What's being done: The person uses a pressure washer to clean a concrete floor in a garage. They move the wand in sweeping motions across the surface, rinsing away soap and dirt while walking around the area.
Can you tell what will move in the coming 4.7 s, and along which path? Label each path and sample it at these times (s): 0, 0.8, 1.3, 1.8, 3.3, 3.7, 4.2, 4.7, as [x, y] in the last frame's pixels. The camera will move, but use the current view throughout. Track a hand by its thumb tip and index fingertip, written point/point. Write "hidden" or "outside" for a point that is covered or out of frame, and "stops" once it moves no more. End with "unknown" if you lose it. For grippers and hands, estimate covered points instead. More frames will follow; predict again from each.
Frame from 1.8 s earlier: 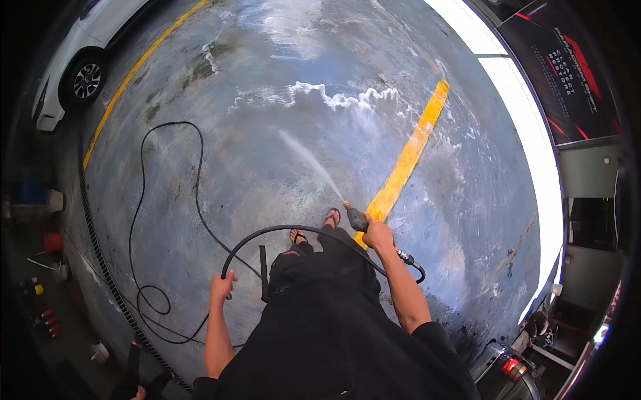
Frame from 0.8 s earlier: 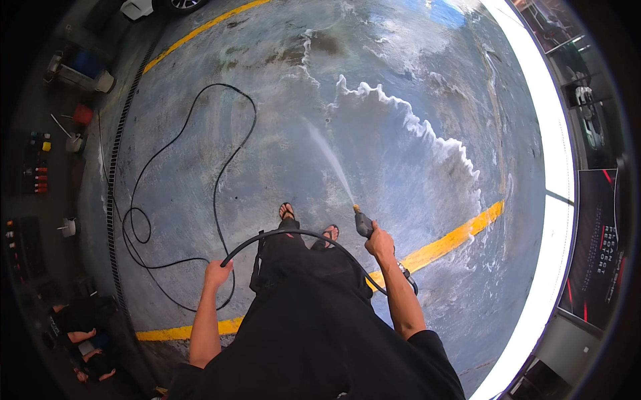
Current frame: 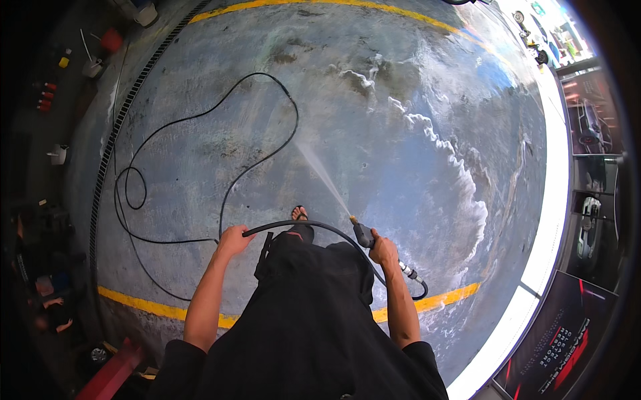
black pressure washer spray gun: [365, 236] [355, 135] [308, 124] [228, 144] [132, 116] [123, 109] [135, 79] [167, 101]
long black pressure washer hose: [285, 223] [268, 184] [261, 193] [216, 194] [140, 147] [125, 146] [102, 142] [114, 124]
left hand: [255, 236]/[247, 235] [240, 205]/[233, 210] [241, 209]/[234, 217] [198, 215]/[192, 218] [129, 170]/[126, 174] [114, 169]/[112, 170] [90, 160]/[90, 162] [99, 136]/[101, 139]
right hand: [378, 249]/[376, 230] [371, 144]/[361, 132] [327, 120]/[312, 112] [241, 139]/[233, 128] [137, 112]/[137, 106] [126, 106]/[129, 100] [136, 81]/[141, 77] [164, 105]/[174, 96]

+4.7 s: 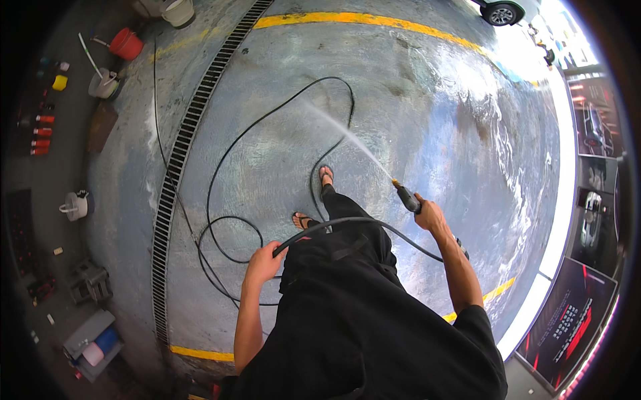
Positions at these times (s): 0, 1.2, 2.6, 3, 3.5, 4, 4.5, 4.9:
black pressure washer spray gun: [409, 199] [375, 125] [391, 180] [384, 136] [418, 120] [452, 108] [442, 92] [435, 66]
long black pressure washer hose: [316, 228] [324, 150] [320, 71] [335, 69] [373, 57] [395, 53] [399, 34] [401, 10]
left hand: [286, 250]/[280, 249] [301, 167]/[291, 174] [284, 58]/[278, 64] [296, 54]/[291, 60] [345, 47]/[339, 52] [368, 45]/[362, 48] [378, 26]/[372, 30] [382, 2]/[376, 6]
right hand: [421, 212]/[417, 193] [391, 137]/[380, 125] [377, 185]/[377, 189] [385, 151]/[391, 143] [418, 131]/[417, 127] [450, 117]/[452, 114] [445, 100]/[447, 97] [443, 73]/[440, 69]

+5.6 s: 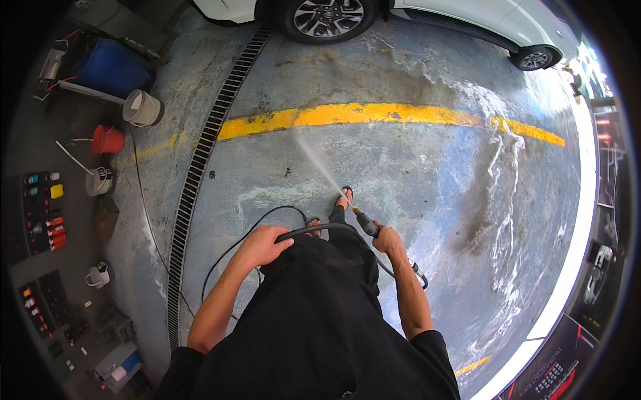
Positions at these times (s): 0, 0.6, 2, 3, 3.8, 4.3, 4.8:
black pressure washer spray gun: [367, 224] [415, 169] [303, 103] [413, 161] [453, 114] [462, 94] [432, 207]
long black pressure washer hose: [316, 228] [338, 193] [249, 109] [352, 116] [421, 85] [444, 58] [473, 90]
left hand: [292, 242]/[289, 237] [310, 212]/[304, 205] [214, 129]/[212, 134] [311, 111]/[305, 114] [391, 76]/[385, 79] [415, 35]/[409, 37] [460, 57]/[456, 60]
right hand: [379, 239]/[376, 222] [421, 185]/[420, 175] [316, 112]/[315, 105] [415, 178]/[419, 171] [458, 130]/[454, 128] [465, 107]/[464, 101] [425, 213]/[420, 217]

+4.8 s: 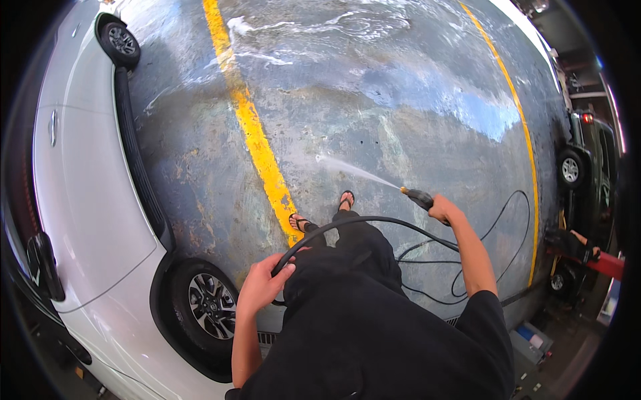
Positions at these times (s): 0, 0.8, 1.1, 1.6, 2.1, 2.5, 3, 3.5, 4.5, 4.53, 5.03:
black pressure washer spray gun: [422, 199] [464, 179] [481, 147] [479, 118] [480, 96] [445, 88] [435, 61] [421, 37] [370, 8] [368, 10] [329, 3]
long black pressure washer hose: [322, 229] [425, 165] [432, 140] [431, 88] [441, 64] [453, 54] [451, 40] [429, 24] [376, 3] [372, 2] outside
left hand: [292, 268]/[292, 263] [407, 185]/[399, 182] [420, 163]/[410, 163] [417, 101]/[409, 102] [430, 69]/[423, 71] [454, 59]/[445, 61] [458, 48]/[449, 52] [434, 34]/[425, 37] [383, 14]/[376, 20] [380, 12]/[374, 19] outside
right hand: [433, 212]/[434, 212] [466, 193]/[467, 194] [477, 159]/[478, 160] [475, 129]/[478, 130] [479, 107]/[480, 109] [457, 92]/[455, 92] [447, 66]/[443, 66] [432, 44]/[424, 36] [384, 13]/[375, 8] [381, 12]/[373, 8] [342, 3]/[332, 2]

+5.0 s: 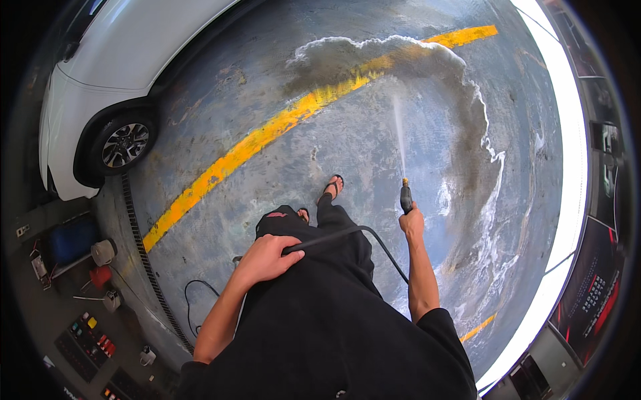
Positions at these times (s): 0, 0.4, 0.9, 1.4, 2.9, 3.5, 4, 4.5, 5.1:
black pressure washer spray gun: [406, 198] [392, 169] [349, 155] [356, 96] [339, 14] [321, 28] [344, 27] [341, 11] [303, 67]
long black pressure washer hose: [333, 236] [343, 209] [294, 159] [239, 110] [245, 23] [255, 24] [255, 4] outside outside
left hand: [302, 255]/[299, 245] [319, 230]/[315, 223] [275, 180]/[274, 177] [213, 133]/[216, 132] [205, 37]/[208, 44] [212, 29]/[213, 38] [213, 7]/[212, 15] outside/[208, 4] outside
right hand: [404, 216]/[410, 201] [401, 185]/[401, 169] [365, 163]/[357, 148] [362, 109]/[365, 100] [336, 20]/[339, 20] [320, 35]/[324, 32] [338, 35]/[350, 32] [336, 18]/[346, 18] [293, 75]/[312, 74]

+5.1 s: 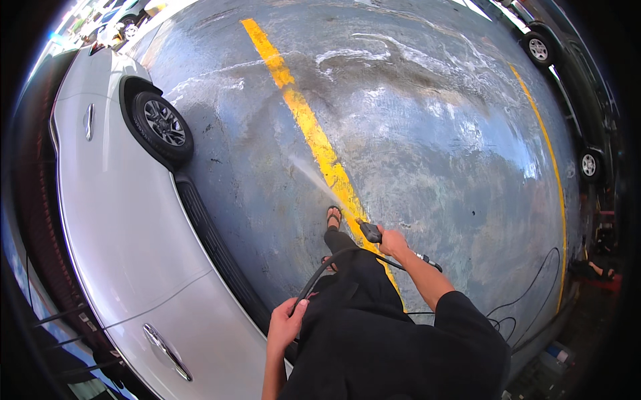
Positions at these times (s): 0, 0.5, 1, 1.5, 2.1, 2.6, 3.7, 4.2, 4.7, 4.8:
black pressure washer spray gun: [371, 233] [340, 184] [378, 199] [370, 236] [371, 226] [374, 219] [373, 226] [397, 227] [403, 225] [398, 223]
long black pressure washer hose: [324, 266] [327, 190] [333, 161] [322, 165] [324, 161] [335, 158] [351, 179] [361, 186] [349, 178] [337, 177]
left hand: [304, 302]/[308, 304] [286, 220]/[286, 232] [290, 161]/[285, 171] [282, 157]/[283, 161] [294, 157]/[291, 162] [299, 149]/[295, 154] [308, 163]/[303, 169] [311, 170]/[306, 175] [321, 181]/[316, 183] [321, 182]/[315, 185]
right hand: [383, 244]/[379, 224] [350, 195]/[346, 182] [382, 217]/[382, 207] [365, 251]/[368, 253] [366, 244]/[369, 244] [371, 235]/[373, 234] [371, 243]/[372, 241] [393, 245]/[394, 241] [399, 241]/[401, 240] [396, 239]/[399, 239]

